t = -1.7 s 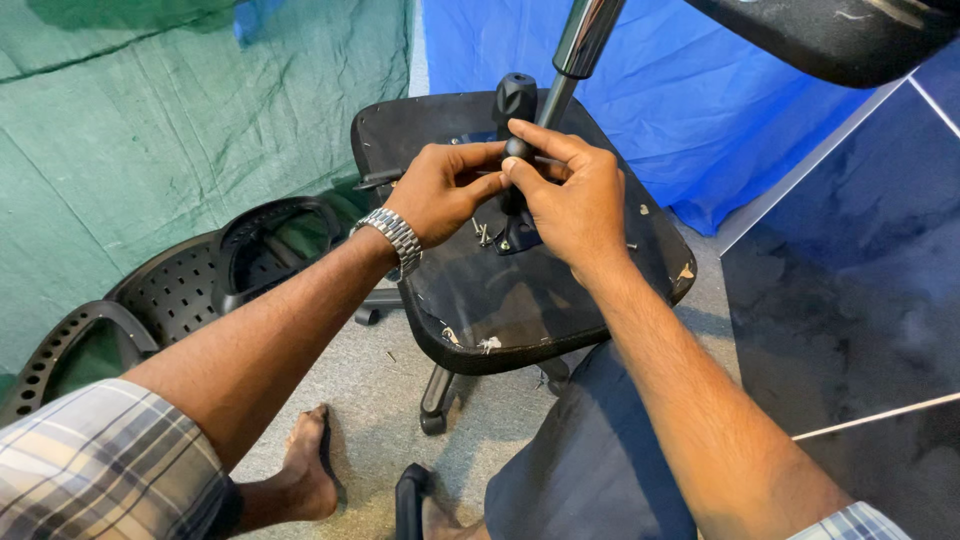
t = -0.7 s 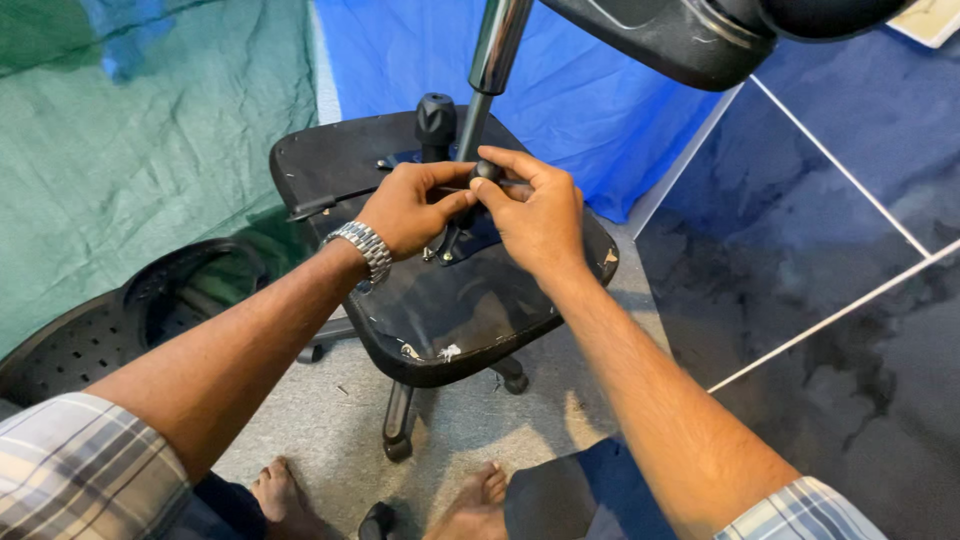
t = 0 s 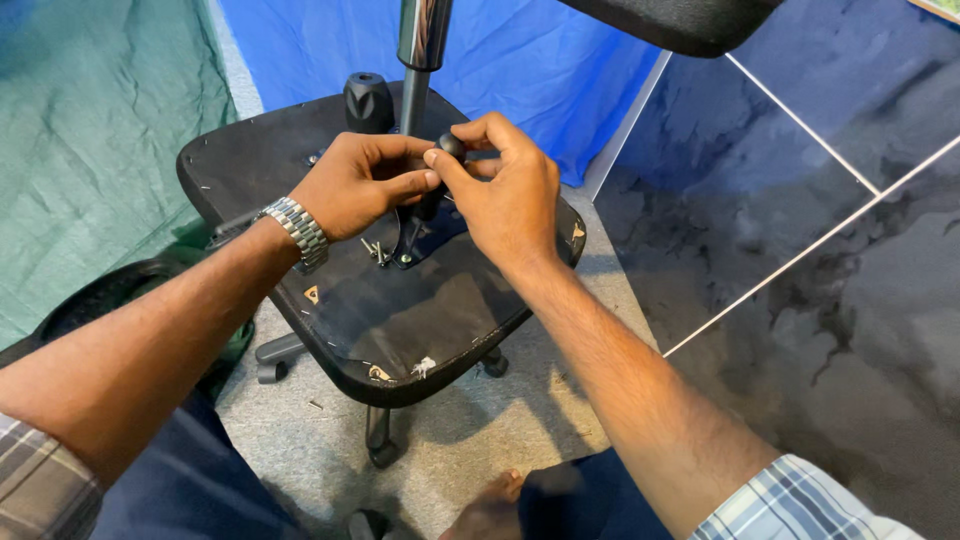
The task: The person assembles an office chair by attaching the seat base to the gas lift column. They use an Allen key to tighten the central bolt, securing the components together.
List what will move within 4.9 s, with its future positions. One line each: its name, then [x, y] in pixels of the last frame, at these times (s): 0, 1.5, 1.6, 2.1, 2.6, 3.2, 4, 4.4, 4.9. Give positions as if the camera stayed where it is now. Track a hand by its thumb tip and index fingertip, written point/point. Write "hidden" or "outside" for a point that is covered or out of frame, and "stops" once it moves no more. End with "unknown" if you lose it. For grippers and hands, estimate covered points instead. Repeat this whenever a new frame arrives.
right hand: [432, 153]/[455, 135] [427, 149]/[446, 127] [429, 149]/[449, 127] [434, 153]/[455, 132] [431, 152]/[449, 128] [434, 156]/[450, 135] [429, 157]/[446, 134] [422, 150]/[448, 135] [418, 151]/[433, 122]

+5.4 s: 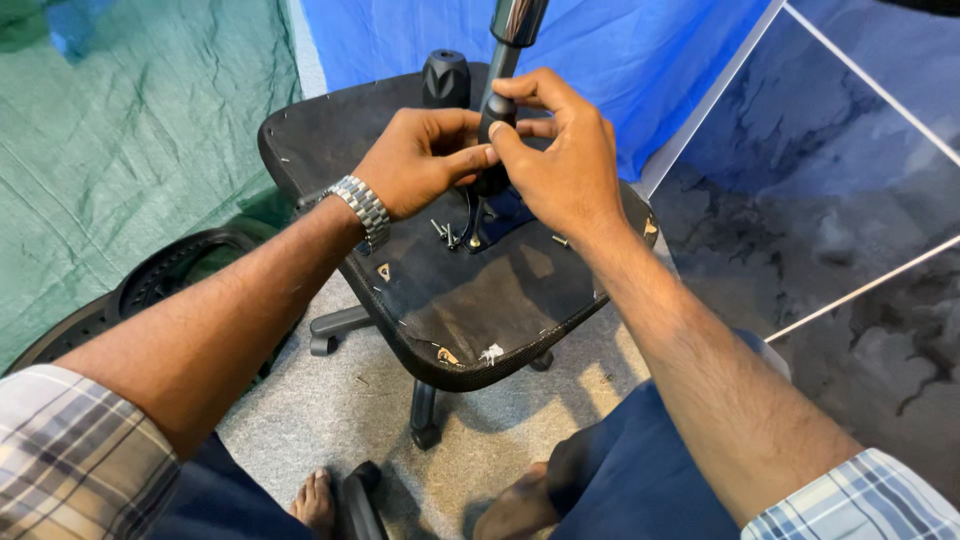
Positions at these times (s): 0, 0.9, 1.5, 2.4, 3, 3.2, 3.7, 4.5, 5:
left hand: [493, 153]/[501, 133] [488, 157]/[488, 136] [488, 156]/[481, 139] [489, 156]/[484, 120] [488, 153]/[483, 108] [485, 147]/[488, 90] [486, 161]/[475, 127] [481, 138]/[485, 108] [488, 150]/[473, 110]
right hand: [499, 128]/[502, 91] [493, 123]/[492, 79] [480, 112]/[490, 83] [479, 118]/[484, 87] [478, 112]/[484, 90] [476, 118]/[485, 78] [468, 115]/[475, 89] [485, 116]/[488, 68] [474, 118]/[496, 92]

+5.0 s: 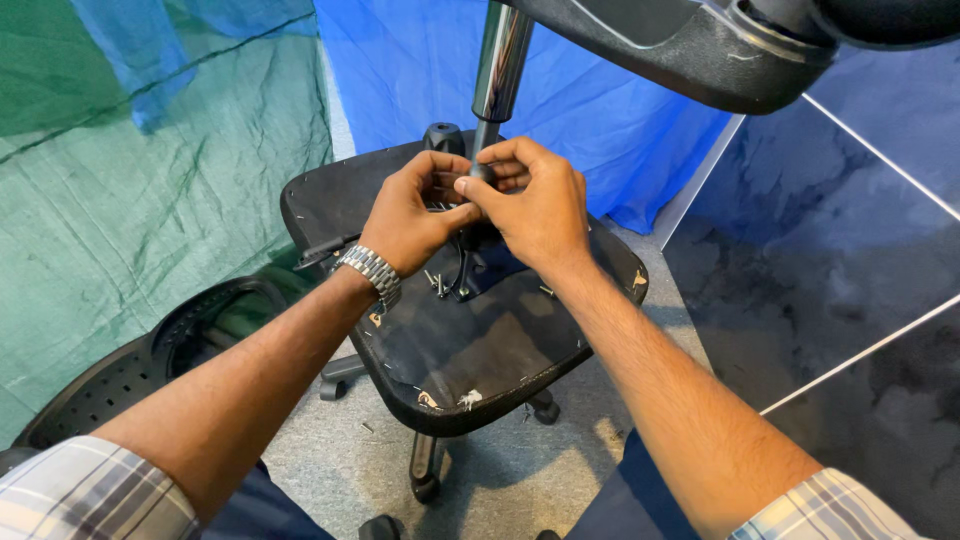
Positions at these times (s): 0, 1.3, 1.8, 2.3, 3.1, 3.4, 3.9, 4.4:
left hand: [479, 208]/[467, 173] [480, 210]/[443, 127] [483, 207]/[475, 143] [487, 208]/[481, 138] [475, 205]/[481, 152] [478, 203]/[472, 176] [480, 196]/[483, 153] [485, 197]/[479, 155]
right hand: [464, 182]/[485, 159] [460, 188]/[487, 143] [479, 177]/[496, 120] [469, 175]/[485, 158] [474, 177]/[484, 142] stops

